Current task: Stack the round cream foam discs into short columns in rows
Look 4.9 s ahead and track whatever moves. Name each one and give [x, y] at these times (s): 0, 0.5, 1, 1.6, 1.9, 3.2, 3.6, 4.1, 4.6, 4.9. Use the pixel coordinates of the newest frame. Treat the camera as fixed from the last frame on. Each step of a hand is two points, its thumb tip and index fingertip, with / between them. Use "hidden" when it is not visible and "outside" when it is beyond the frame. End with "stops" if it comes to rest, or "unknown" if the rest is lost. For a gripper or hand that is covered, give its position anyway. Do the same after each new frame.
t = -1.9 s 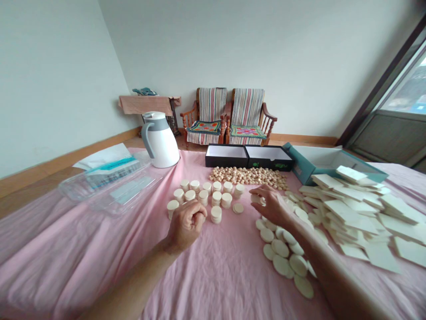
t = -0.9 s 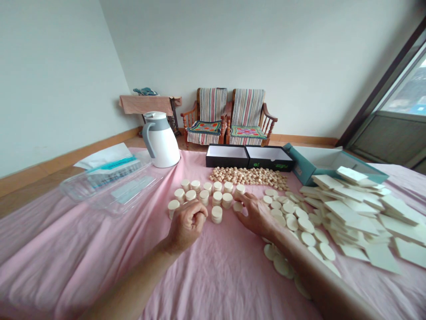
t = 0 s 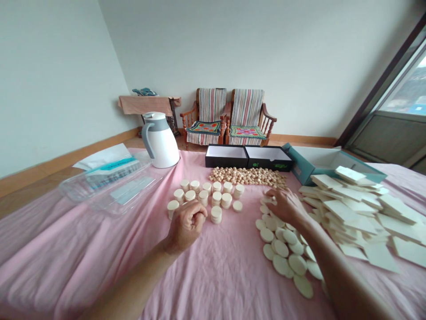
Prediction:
round cream foam disc: [265, 201] [263, 200] [255, 202] [237, 204] [237, 204] [237, 204] hidden hidden hidden hidden
round cream foam disc: hidden hidden hidden hidden [266, 201] [245, 200] [237, 202] stops
round cream foam disc: [260, 224] [260, 224] [260, 224] [260, 224] [260, 224] [260, 224] [260, 224] [260, 224] [247, 215] [248, 216]
right hand: [269, 201]/[267, 197] [262, 200]/[261, 198] [257, 204]/[255, 200] [251, 200]/[247, 195] [268, 204]/[266, 200] [247, 203]/[245, 201] [242, 201]/[243, 200] [264, 227]/[261, 223] [254, 217]/[251, 210] [249, 222]/[248, 214]

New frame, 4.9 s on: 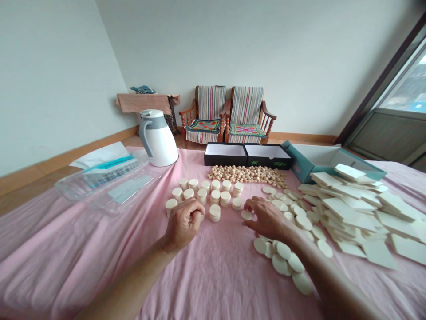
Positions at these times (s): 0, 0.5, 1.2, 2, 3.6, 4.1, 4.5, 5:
round cream foam disc: [247, 214] [240, 201] [237, 200] [237, 200] [237, 200] [237, 200] [237, 200] hidden
round cream foam disc: [260, 245] [260, 245] [260, 245] [260, 245] [260, 245] [254, 230] [250, 218] [239, 199]
left hand: [196, 209]/[202, 218] [196, 210]/[202, 218] [204, 219]/[208, 227] [190, 211]/[197, 215] [227, 228]/[231, 236] [249, 237]/[261, 230] [244, 222]/[252, 214] [233, 202]/[239, 195]
right hand: [247, 221]/[247, 213] [245, 205]/[239, 199] [263, 198]/[260, 195] [259, 199]/[256, 198] [301, 258]/[286, 226] [280, 204]/[274, 198] [284, 203]/[277, 199] [284, 205]/[278, 201]

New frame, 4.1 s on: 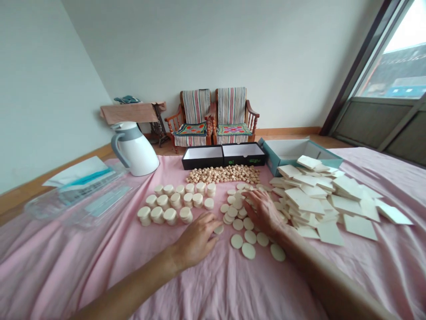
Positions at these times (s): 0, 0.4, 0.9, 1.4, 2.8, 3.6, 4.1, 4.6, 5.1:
round cream foam disc: [218, 228] [212, 218] [208, 200] [208, 201] hidden hidden hidden hidden hidden
round cream foam disc: [224, 208] [224, 208] [224, 208] [224, 208] [223, 208] [210, 210] [207, 199] stops
left hand: [216, 235]/[227, 227] [209, 222]/[216, 214] [203, 204]/[208, 196] [207, 205]/[209, 198] [224, 211]/[229, 213] [211, 216]/[217, 207] [207, 202]/[211, 194] [205, 204]/[208, 198] [198, 198]/[203, 191]

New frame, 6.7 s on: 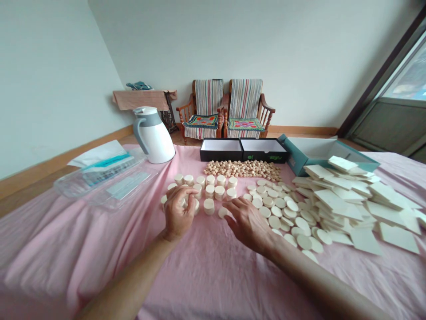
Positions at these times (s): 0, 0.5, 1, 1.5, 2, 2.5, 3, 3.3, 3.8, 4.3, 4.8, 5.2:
round cream foam disc: hidden hidden [245, 225] [234, 227] [231, 222] [222, 209] [222, 209] [222, 209] hidden hidden hidden hidden
round cream foam disc: hidden hidden hidden hidden hidden hidden [250, 208] [246, 206] [221, 208] stops
round cream foam disc: hidden hidden hidden hidden hidden hidden [250, 224] [250, 224] [250, 224] [251, 225] [244, 224] [241, 226]
right hand: [230, 216]/[224, 215] [239, 219]/[229, 222] [248, 228]/[245, 230] [241, 223]/[233, 221] [236, 227]/[232, 225] [232, 208]/[226, 206] [254, 212]/[251, 210] [247, 210]/[244, 208] [221, 209]/[224, 206] [257, 228]/[251, 225] [250, 228]/[240, 221] [245, 231]/[241, 229]

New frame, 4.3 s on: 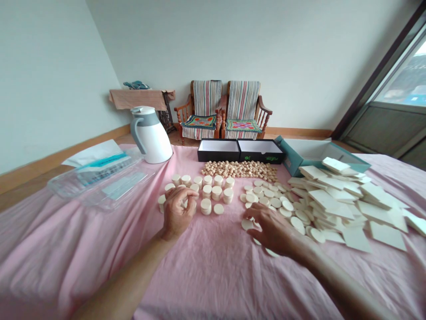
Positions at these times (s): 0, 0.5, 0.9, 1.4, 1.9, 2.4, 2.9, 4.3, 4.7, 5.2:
round cream foam disc: [248, 225] [241, 224] [238, 226] [219, 208] [218, 207] [218, 207] [218, 207] [218, 207] hidden hidden
round cream foam disc: hidden hidden hidden hidden [248, 215] [248, 215] [248, 215] [242, 231] [222, 206] [223, 205]
left hand: [192, 197]/[198, 198] [192, 197]/[198, 199] [193, 197]/[198, 199] [194, 199]/[200, 201] [205, 204]/[210, 201] [217, 212]/[220, 207] [221, 210]/[222, 208] [244, 235]/[244, 230] [223, 210]/[225, 199] [250, 205]/[257, 206]
right hand: [253, 228]/[248, 225] [247, 228]/[237, 221] [242, 231]/[238, 229] [225, 214]/[218, 208] [269, 198]/[262, 190] [272, 197]/[266, 192] [271, 198]/[265, 193] [272, 199]/[265, 195] [271, 199]/[264, 196] [275, 198]/[269, 194]

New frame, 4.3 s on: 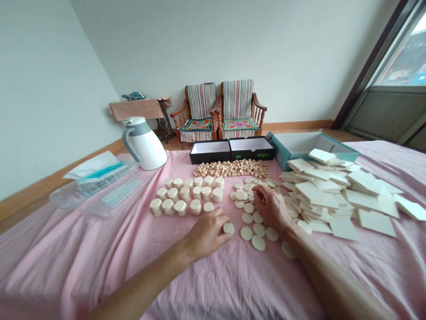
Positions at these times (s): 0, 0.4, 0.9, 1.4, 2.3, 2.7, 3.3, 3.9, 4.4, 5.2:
round cream foam disc: [228, 228] [208, 205] [208, 205] [208, 205] [208, 205] [208, 205] [208, 205] hidden hidden hidden
round cream foam disc: [240, 204] [240, 204] [240, 204] [240, 204] [240, 204] [241, 203] [240, 203] [207, 203] [207, 203] hidden
round cream foam disc: [246, 233] [246, 233] [246, 233] [246, 233] [246, 233] [246, 233] [246, 233] [246, 233] [246, 233] [208, 202]
left hand: [230, 232]/[231, 227] [210, 210]/[212, 199] [236, 203]/[243, 203] [240, 203]/[242, 196] [228, 208]/[235, 209] [237, 206]/[243, 207] [241, 209]/[241, 205] [204, 207]/[211, 194] [246, 240]/[252, 232] [208, 205]/[210, 199]

